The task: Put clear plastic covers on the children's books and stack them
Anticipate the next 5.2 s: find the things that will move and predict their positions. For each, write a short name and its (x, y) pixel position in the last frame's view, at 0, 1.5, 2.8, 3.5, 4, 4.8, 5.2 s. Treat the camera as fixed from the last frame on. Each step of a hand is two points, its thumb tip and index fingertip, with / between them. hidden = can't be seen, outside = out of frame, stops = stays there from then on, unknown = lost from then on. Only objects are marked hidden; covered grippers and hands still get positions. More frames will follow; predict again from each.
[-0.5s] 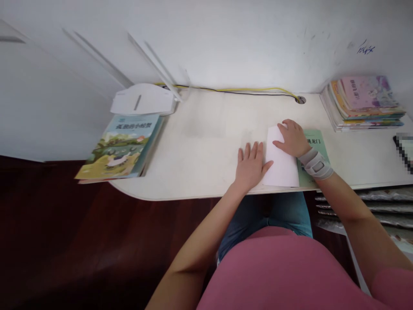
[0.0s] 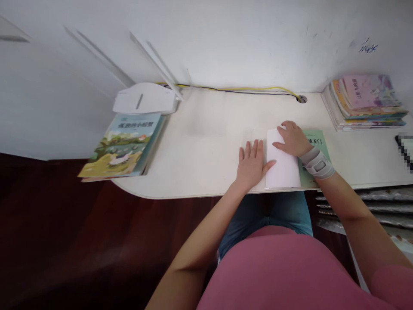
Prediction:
green children's book with pink carp illustration: (299, 159) (297, 159) (294, 159) (291, 159) stops
left hand: (275, 162)/(260, 142) (289, 177)/(278, 150) (294, 178)/(297, 171) (289, 178)/(291, 165) (290, 178)/(286, 162) (253, 157)/(247, 143) (243, 157)/(243, 143)
right hand: (273, 143)/(276, 132) (279, 147)/(279, 129) (282, 143)/(278, 128) (284, 144)/(279, 134) (280, 150)/(275, 139) (270, 195)/(273, 168) (273, 198)/(274, 169)

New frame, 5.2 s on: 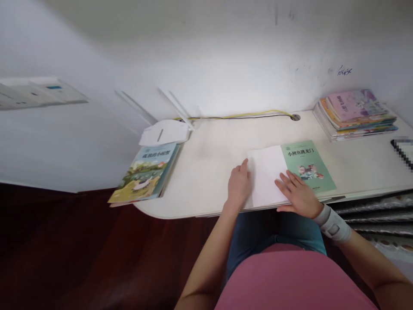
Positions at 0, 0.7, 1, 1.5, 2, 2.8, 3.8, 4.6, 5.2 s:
green children's book with pink carp illustration: (288, 172) (281, 171) (280, 171) (278, 169) (279, 168) (279, 170) (276, 169) stops
clear plastic book cover: (274, 175) (281, 171) (280, 170) (279, 167) (280, 164) (279, 168) stops
left hand: (246, 173)/(246, 161) (272, 182)/(265, 156) (277, 173)/(271, 157) (251, 157)/(248, 158) (255, 145)/(251, 145) (251, 152)/(252, 148) (273, 167)/(268, 153) (256, 156)/(252, 142) (258, 155)/(257, 154)
right hand: (277, 210)/(275, 182) (301, 176)/(297, 170) (294, 169)/(294, 154) (307, 153)/(308, 157) (301, 144)/(305, 155) (295, 148)/(295, 145) (277, 167)/(279, 152) (279, 163)/(279, 151) (290, 154)/(288, 152)

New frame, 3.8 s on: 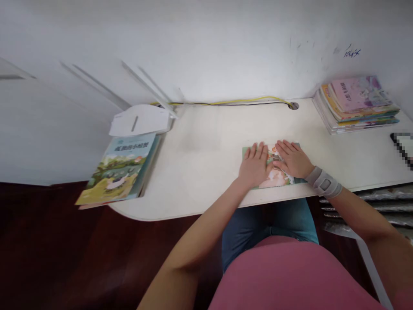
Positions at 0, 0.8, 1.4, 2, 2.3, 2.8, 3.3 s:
clear plastic book cover: (274, 164) (274, 163) (274, 165) (275, 168) (276, 169) stops
left hand: (270, 162)/(263, 147) (251, 150)/(246, 134) (253, 150)/(252, 148) (250, 154)/(249, 155) (246, 155)/(246, 157) (249, 153)/(246, 148) (251, 154)/(246, 154)
right hand: (274, 162)/(275, 145) (275, 158)/(275, 144) (288, 149)/(286, 146) (277, 150)/(281, 153) (269, 147)/(280, 151) (290, 143)/(295, 144) (292, 142)/(297, 145)

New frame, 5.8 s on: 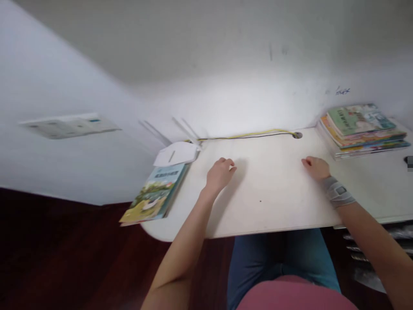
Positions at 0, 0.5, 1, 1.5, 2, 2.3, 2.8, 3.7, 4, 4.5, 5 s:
clear plastic book cover: hidden hidden (247, 160) (271, 183) (281, 198) (279, 197) (296, 191) stops
light blue children's book with pond illustration: (155, 193) (155, 193) (155, 193) (155, 193) (155, 193) (155, 193) (159, 191) (193, 156) (273, 181) (264, 186) (269, 187)
left hand: (235, 167)/(235, 167) (224, 173)/(222, 174) (239, 161)/(239, 166) (231, 193)/(237, 199) (246, 210)/(246, 217) (246, 212)/(245, 218) (170, 193)/(167, 188) (164, 174)/(165, 170) (253, 182)/(256, 178) (244, 187)/(247, 181) (251, 197)/(246, 187)
right hand: (303, 160)/(306, 167) (305, 161)/(310, 168) (269, 182)/(272, 168) (308, 179)/(301, 174) (308, 214)/(305, 198) (308, 210)/(304, 199) (328, 186)/(326, 173) (321, 190)/(320, 179) (320, 189)/(320, 179) (320, 189)/(320, 179) (312, 193)/(309, 184)

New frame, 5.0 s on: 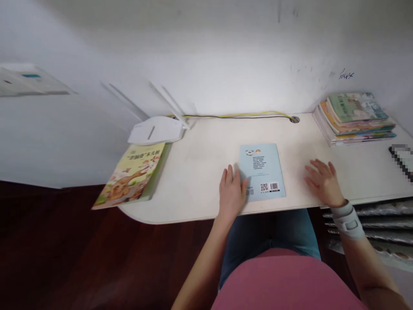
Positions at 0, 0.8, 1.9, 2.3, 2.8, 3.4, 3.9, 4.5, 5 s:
clear plastic book cover: (292, 172) (292, 172) (305, 164) (305, 166) (306, 168) (307, 167) (311, 167) stops
light blue children's book with pond illustration: (262, 171) (257, 172) (263, 166) (265, 169) (268, 176) (268, 176) (270, 171) (273, 172) (274, 171)
left hand: (245, 179)/(239, 169) (281, 193)/(270, 162) (310, 187)/(299, 169) (319, 196)/(302, 170) (321, 203)/(305, 176) (297, 176)/(293, 155) (300, 177)/(294, 154) (294, 190)/(290, 161) (297, 187)/(294, 160)
right hand: (306, 177)/(304, 168) (278, 196)/(275, 179) (312, 176)/(308, 166) (310, 175)/(307, 168) (312, 176)/(307, 169) (310, 175)/(308, 166) (300, 165)/(300, 150) (299, 165)/(300, 150) (302, 166)/(304, 149)

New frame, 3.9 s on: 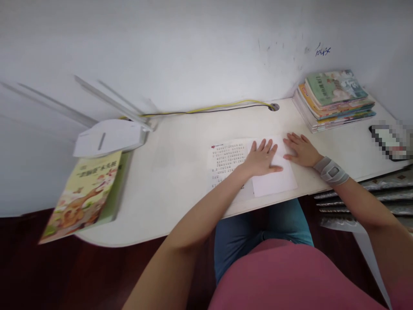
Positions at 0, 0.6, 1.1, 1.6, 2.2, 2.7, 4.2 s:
light blue children's book with pond illustration: (250, 170) (252, 171) (254, 169) (251, 170) (253, 167) (255, 167) (261, 165)
left hand: (283, 170)/(276, 146) (278, 185)/(272, 154) (282, 181)/(276, 152) unknown
right hand: (283, 157)/(283, 141) (283, 157)/(283, 141) (285, 158)/(286, 140) (289, 195)/(293, 170) (289, 198)/(291, 172) (289, 199)/(290, 170) (293, 190)/(292, 171)

